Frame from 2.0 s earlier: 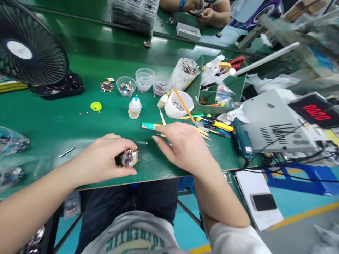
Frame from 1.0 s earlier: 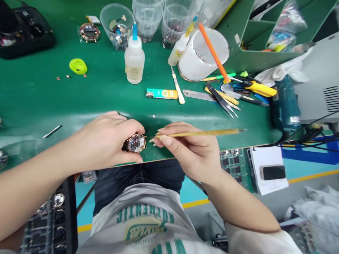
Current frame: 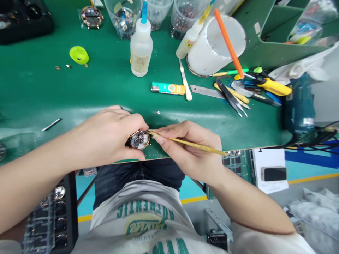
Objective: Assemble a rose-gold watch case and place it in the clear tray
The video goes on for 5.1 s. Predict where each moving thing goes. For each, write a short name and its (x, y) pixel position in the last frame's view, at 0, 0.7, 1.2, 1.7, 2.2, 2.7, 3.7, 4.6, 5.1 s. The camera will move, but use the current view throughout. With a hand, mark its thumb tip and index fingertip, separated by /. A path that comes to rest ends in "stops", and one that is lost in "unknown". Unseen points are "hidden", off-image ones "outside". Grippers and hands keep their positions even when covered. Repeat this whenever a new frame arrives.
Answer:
rose-gold watch case: (139, 140) (139, 140) (140, 140) (139, 141) (137, 124) (104, 96) (142, 140) stops
long pointed bamboo stick: (189, 143) (190, 129) (189, 121) (188, 119) (193, 82) (200, 82) stops
black tweezers: (231, 98) (231, 98) (231, 98) (231, 98) (231, 98) (231, 98) (240, 104) (175, 167) (167, 173)
left hand: (142, 152)/(140, 136) (143, 154)/(138, 137) (143, 155)/(137, 138) (143, 153)/(138, 138) (145, 136)/(143, 115) (128, 99)/(110, 82) (147, 150)/(144, 132) (152, 150)/(143, 133) (152, 147)/(143, 133)
right hand: (155, 140)/(159, 140) (152, 135)/(160, 133) (152, 132)/(163, 130) (152, 131)/(162, 128) (203, 95)/(205, 87) (91, 96)/(112, 96) (235, 115)/(236, 114) (157, 153)/(155, 144) (156, 156)/(150, 151)

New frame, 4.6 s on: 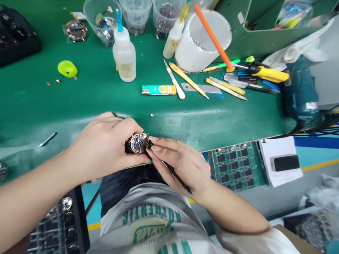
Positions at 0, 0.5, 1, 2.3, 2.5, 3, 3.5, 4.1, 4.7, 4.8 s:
rose-gold watch case: (139, 143) (138, 142) (139, 143) (138, 142) (138, 142) (138, 142) (127, 131) (101, 90) (119, 115) (119, 115)
black tweezers: (171, 170) (162, 176) (171, 177) (168, 179) (168, 180) (173, 175) (199, 92) (209, 71) stops
left hand: (149, 154)/(138, 137) (148, 150)/(138, 137) (150, 150)/(139, 138) (144, 147)/(138, 136) (146, 148)/(139, 136) (148, 151)/(140, 138) (144, 138)/(129, 119) (118, 108)/(95, 85) (124, 106)/(112, 121) (124, 109)/(113, 122)
right hand: (154, 157)/(148, 149) (153, 159)/(145, 156) (154, 159)/(149, 154) (150, 159)/(145, 155) (154, 160)/(150, 154) (155, 159)/(154, 156) (194, 97)/(197, 88) (101, 102)/(87, 74) (106, 148)/(106, 98) (106, 148)/(106, 98)

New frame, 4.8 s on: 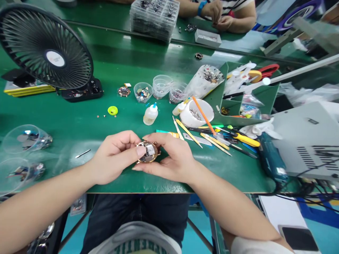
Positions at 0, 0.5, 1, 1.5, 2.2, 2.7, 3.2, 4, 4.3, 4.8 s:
rose-gold watch case: (146, 152) (143, 154) (142, 155) (143, 156) (143, 157) (142, 158) (145, 171) (147, 174) stops
yellow-handled screwdriver: (243, 139) (243, 139) (243, 139) (243, 139) (243, 139) (243, 139) (239, 137) (185, 188) (183, 185) (181, 183)
left hand: (151, 150)/(140, 154) (144, 148)/(137, 152) (143, 150)/(135, 152) (149, 157)/(137, 158) (150, 158)/(136, 159) (151, 158)/(149, 152) (150, 187)/(151, 163) (148, 186)/(150, 168) (145, 184)/(150, 168) (146, 183)/(151, 169)
right hand: (134, 170)/(142, 141) (132, 171)/(136, 144) (130, 169)/(134, 143) (131, 177)/(138, 146) (131, 179)/(138, 148) (145, 181)/(149, 147) (246, 143)/(240, 137) (188, 192)/(178, 181) (191, 190)/(178, 179) (190, 190)/(175, 179)

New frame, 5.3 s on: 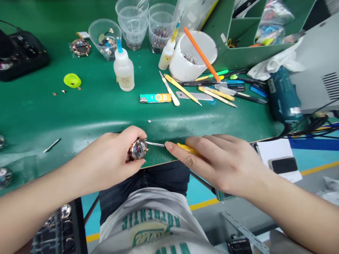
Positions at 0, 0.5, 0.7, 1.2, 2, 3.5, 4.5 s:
rose-gold watch case: (138, 150) (138, 149) (138, 149) (138, 148) hidden (125, 143) (127, 153)
yellow-handled screwdriver: (177, 147) (177, 147) (177, 147) (176, 146) (206, 141) (261, 83) (261, 83)
right hand: (188, 150)/(168, 143) (186, 151)/(169, 144) (188, 152)/(169, 143) (191, 148)/(167, 140) (211, 141)/(204, 129) (202, 128)/(200, 118) (137, 152)/(138, 146)

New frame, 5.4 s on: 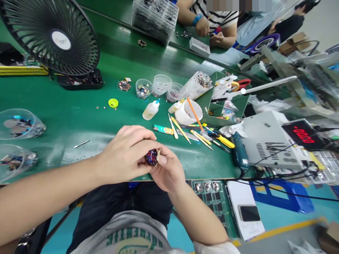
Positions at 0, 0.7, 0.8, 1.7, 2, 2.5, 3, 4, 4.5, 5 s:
rose-gold watch case: (152, 157) (152, 156) (152, 156) (148, 139) (141, 125) (144, 130) stops
left hand: (150, 154)/(159, 149) (151, 155)/(158, 148) (151, 156)/(159, 148) (150, 147)/(153, 125) (142, 131)/(145, 115) (144, 124)/(145, 119) (144, 140)/(148, 120) (150, 135)/(150, 118) (144, 125)/(144, 120) (144, 125)/(145, 119)
right hand: (156, 155)/(147, 145) (150, 168)/(147, 138) (150, 167)/(147, 139) (151, 128)/(139, 135) (144, 112)/(133, 119) (145, 116)/(135, 123) (147, 117)/(131, 123) (148, 116)/(136, 127) (145, 117)/(136, 123) (147, 116)/(138, 122)

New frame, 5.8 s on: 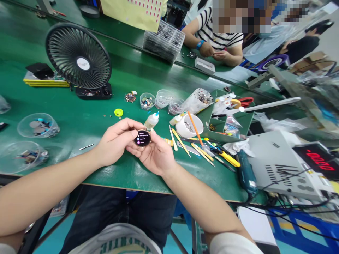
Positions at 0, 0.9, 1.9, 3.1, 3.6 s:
left hand: (139, 131)/(143, 129) (141, 132)/(142, 130) (142, 145)/(144, 130) (143, 148)/(146, 121) (142, 142)/(135, 148)
right hand: (146, 126)/(136, 130) (145, 127)/(136, 131) (147, 125)/(134, 130) (132, 151)/(145, 131) (136, 147)/(141, 130)

